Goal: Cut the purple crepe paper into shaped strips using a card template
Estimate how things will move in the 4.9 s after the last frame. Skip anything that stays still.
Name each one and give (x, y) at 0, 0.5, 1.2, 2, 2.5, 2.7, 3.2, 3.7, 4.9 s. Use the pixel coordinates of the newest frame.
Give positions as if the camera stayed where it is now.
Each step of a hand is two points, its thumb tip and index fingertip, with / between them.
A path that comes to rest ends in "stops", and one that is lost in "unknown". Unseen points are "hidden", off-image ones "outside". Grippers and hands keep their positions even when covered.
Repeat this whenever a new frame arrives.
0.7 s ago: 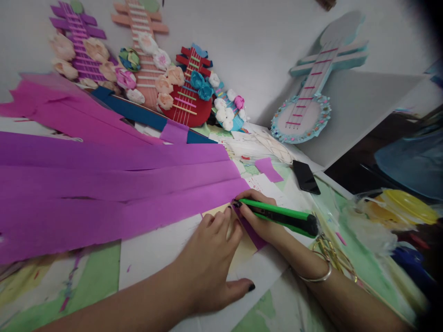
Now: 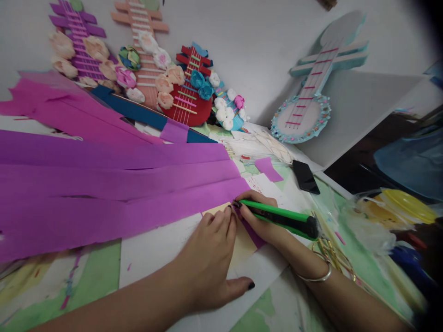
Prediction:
green and black utility knife: (277, 215) (278, 215) (281, 219) (281, 221) (280, 227) (278, 224) (283, 234) (285, 237) (287, 245)
right hand: (242, 206)/(237, 203) (242, 206)/(238, 204) (244, 208)/(240, 206) (246, 211)/(241, 209) (245, 211)/(240, 207) (243, 211)/(239, 207) (246, 218)/(242, 212) (250, 221)/(245, 216) (249, 224)/(246, 221)

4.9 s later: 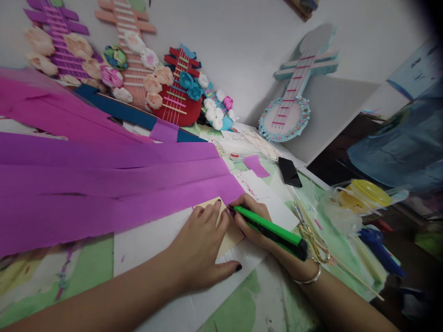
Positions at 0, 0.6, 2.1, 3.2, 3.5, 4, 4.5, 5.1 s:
green and black utility knife: (269, 229) (272, 227) (267, 217) (273, 227) (272, 229) (275, 228) (273, 229) (275, 237)
right hand: (236, 213)/(234, 211) (237, 214)/(236, 210) (234, 207)/(228, 201) (238, 215)/(232, 208) (238, 216)/(232, 209) (240, 216)/(233, 209) (237, 215)/(233, 210) (241, 221)/(236, 213)

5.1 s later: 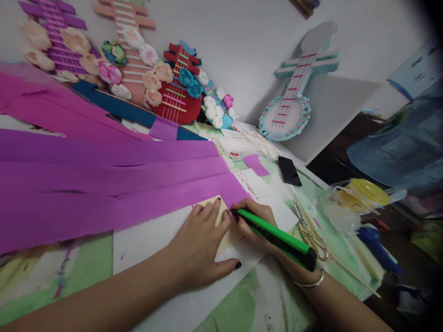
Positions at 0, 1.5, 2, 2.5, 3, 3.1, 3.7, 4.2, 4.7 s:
green and black utility knife: (274, 235) (278, 236) (279, 238) (281, 240) (284, 245) (283, 245) (287, 249) (289, 251) (290, 253)
left hand: (238, 261)/(230, 215) (237, 261)/(230, 217) (237, 261)/(230, 220) (236, 260)/(230, 220) (236, 259)/(233, 222) stops
right hand: (240, 219)/(235, 211) (243, 222)/(238, 215) (241, 223)/(239, 218) (244, 226)/(240, 220) (245, 227)/(241, 223) (245, 228)/(241, 223) (247, 230)/(242, 228) (250, 233)/(244, 230) (250, 236)/(246, 230)

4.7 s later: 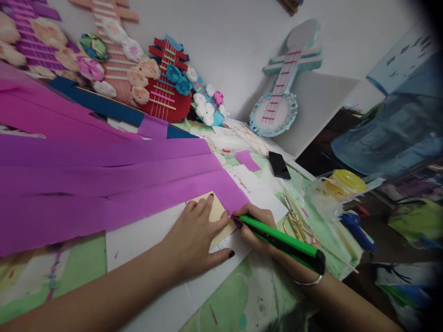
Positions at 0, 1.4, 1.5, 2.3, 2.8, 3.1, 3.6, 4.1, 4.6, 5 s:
green and black utility knife: (278, 239) (286, 250) (289, 248) (284, 253) (285, 255) (287, 254) (286, 261) (291, 260) stops
right hand: (242, 227)/(238, 222) (250, 234)/(240, 227) (252, 231)/(242, 224) (247, 236)/(240, 230) (249, 236)/(240, 230) (251, 237)/(241, 232) (250, 242)/(242, 234) stops

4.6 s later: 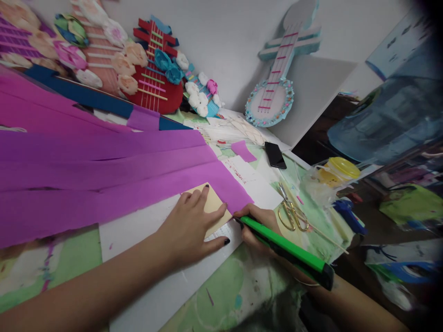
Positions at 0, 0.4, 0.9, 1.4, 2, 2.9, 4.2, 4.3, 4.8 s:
green and black utility knife: (284, 245) (285, 244) (282, 173) (232, 163) (232, 165) (222, 166) (216, 173) stops
left hand: (226, 238)/(228, 206) (226, 238)/(228, 206) (226, 239)/(226, 205) (221, 233)/(221, 200) (210, 234)/(220, 202) stops
right hand: (248, 228)/(238, 221) (248, 228)/(240, 222) (243, 159)/(244, 160) (208, 158)/(209, 161) (210, 157)/(211, 162) (201, 172)/(198, 168) (197, 186)/(194, 179) stops

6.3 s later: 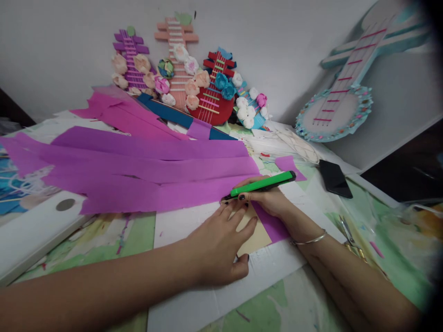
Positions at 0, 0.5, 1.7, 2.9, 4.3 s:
right hand: (239, 196)/(236, 189) (240, 197)/(239, 188) (240, 194)/(243, 188) stops

